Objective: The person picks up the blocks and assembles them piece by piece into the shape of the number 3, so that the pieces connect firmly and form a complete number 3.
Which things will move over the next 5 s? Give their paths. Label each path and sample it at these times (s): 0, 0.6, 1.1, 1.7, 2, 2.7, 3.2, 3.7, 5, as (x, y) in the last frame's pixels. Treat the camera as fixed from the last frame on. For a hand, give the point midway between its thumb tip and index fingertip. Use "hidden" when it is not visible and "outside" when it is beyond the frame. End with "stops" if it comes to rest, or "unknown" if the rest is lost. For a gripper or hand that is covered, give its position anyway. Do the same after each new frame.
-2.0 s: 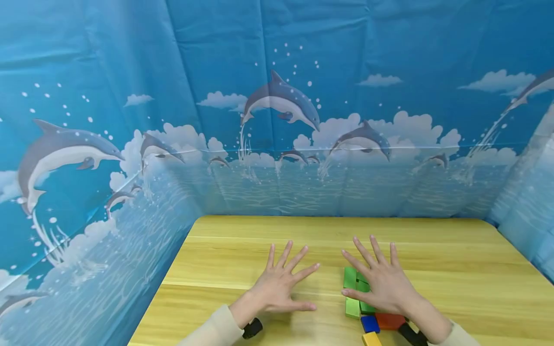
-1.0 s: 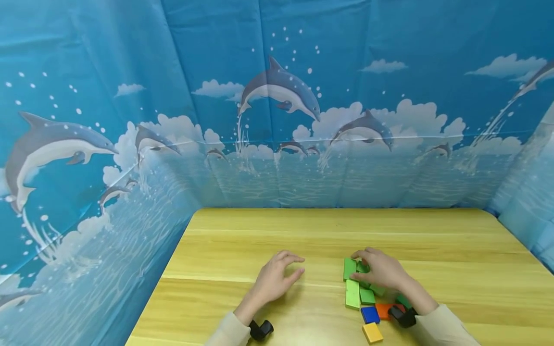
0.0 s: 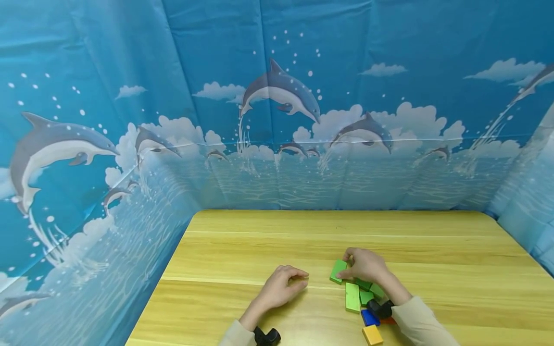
green rectangular block: (338, 272) (329, 273) (323, 279) (315, 280) (313, 280) (312, 279) stops
green square block: (362, 268) (362, 268) (362, 268) (362, 268) (362, 268) (362, 268) (362, 267) (348, 263) (329, 277)
right hand: (349, 271) (342, 274) (341, 280) (334, 283) (333, 284) (366, 269) (370, 275) (361, 271) (339, 279)

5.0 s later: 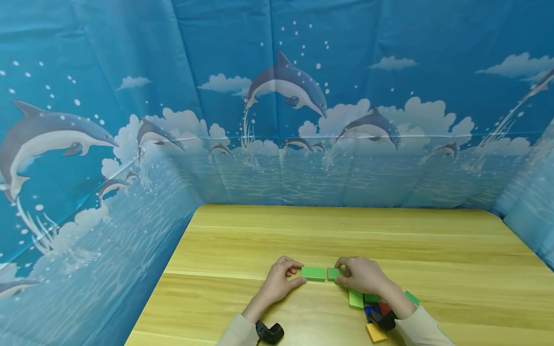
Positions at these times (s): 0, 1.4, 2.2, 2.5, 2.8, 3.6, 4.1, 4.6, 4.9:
green square block: (367, 278) (367, 278) (367, 278) (367, 278) (368, 276) (361, 267) (344, 260) (337, 260) (336, 260)
right hand: (343, 276) (339, 276) (371, 268) (376, 271) (376, 281) (370, 270) (354, 262) (346, 263) (346, 263)

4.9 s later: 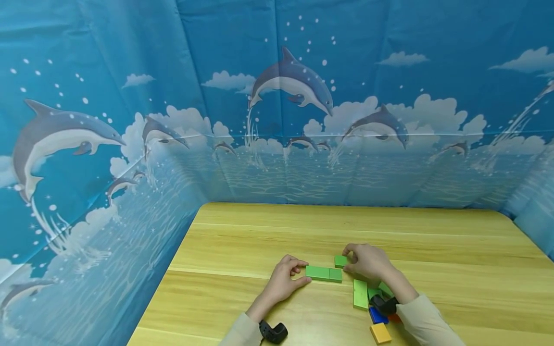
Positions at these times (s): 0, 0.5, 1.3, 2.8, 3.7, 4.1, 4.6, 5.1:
green square block: (373, 293) (373, 293) (373, 293) (372, 293) (376, 292) (362, 283) (351, 285) (350, 287)
lime rectangular block: (361, 294) (361, 294) (361, 294) (363, 310) stops
right hand: (351, 264) (350, 266) (350, 266) (369, 300) (385, 296) (371, 285) (360, 287) (360, 290)

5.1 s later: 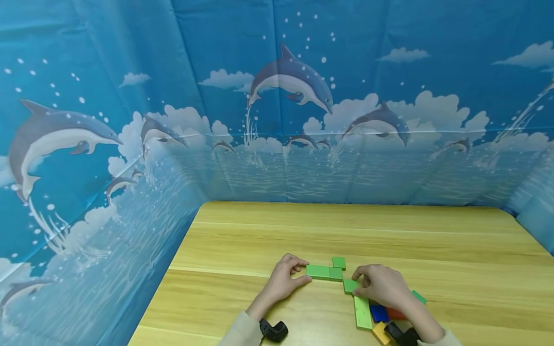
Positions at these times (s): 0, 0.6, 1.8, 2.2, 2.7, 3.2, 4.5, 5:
lime rectangular block: (363, 312) (363, 312) (363, 312) (363, 312) (363, 312) (363, 312) (371, 291) (370, 288)
right hand: (360, 289) (355, 290) (352, 289) (352, 289) (369, 275) (379, 292) (373, 295) (393, 320)

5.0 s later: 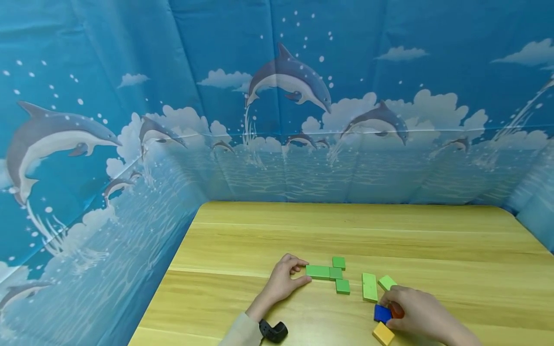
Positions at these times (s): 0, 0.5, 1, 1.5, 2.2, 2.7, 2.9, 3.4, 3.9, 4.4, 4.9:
blue square block: (383, 313) (374, 310) (356, 307) (348, 306) (349, 303) stops
right hand: (391, 319) (384, 314) (365, 309) (356, 309) (357, 309) (356, 306) (356, 306) (355, 305) (362, 295) (370, 284) (375, 284)

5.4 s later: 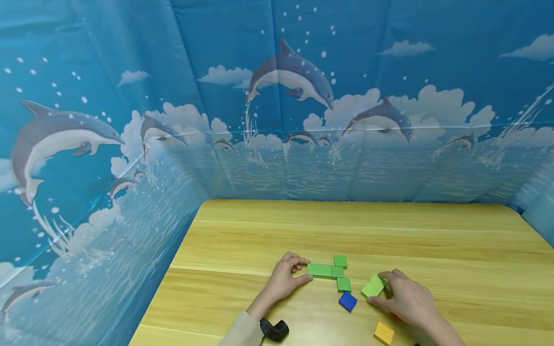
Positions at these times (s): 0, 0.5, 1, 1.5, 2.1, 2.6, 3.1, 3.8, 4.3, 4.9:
lime rectangular block: (374, 286) (374, 297) (372, 308) (367, 314) (365, 320) (362, 324) (345, 332) (326, 323) (325, 317) (324, 308)
right hand: (382, 289) (382, 297) (381, 305) (379, 312) (377, 314) (375, 319) (358, 331) (341, 323) (342, 319) (342, 312)

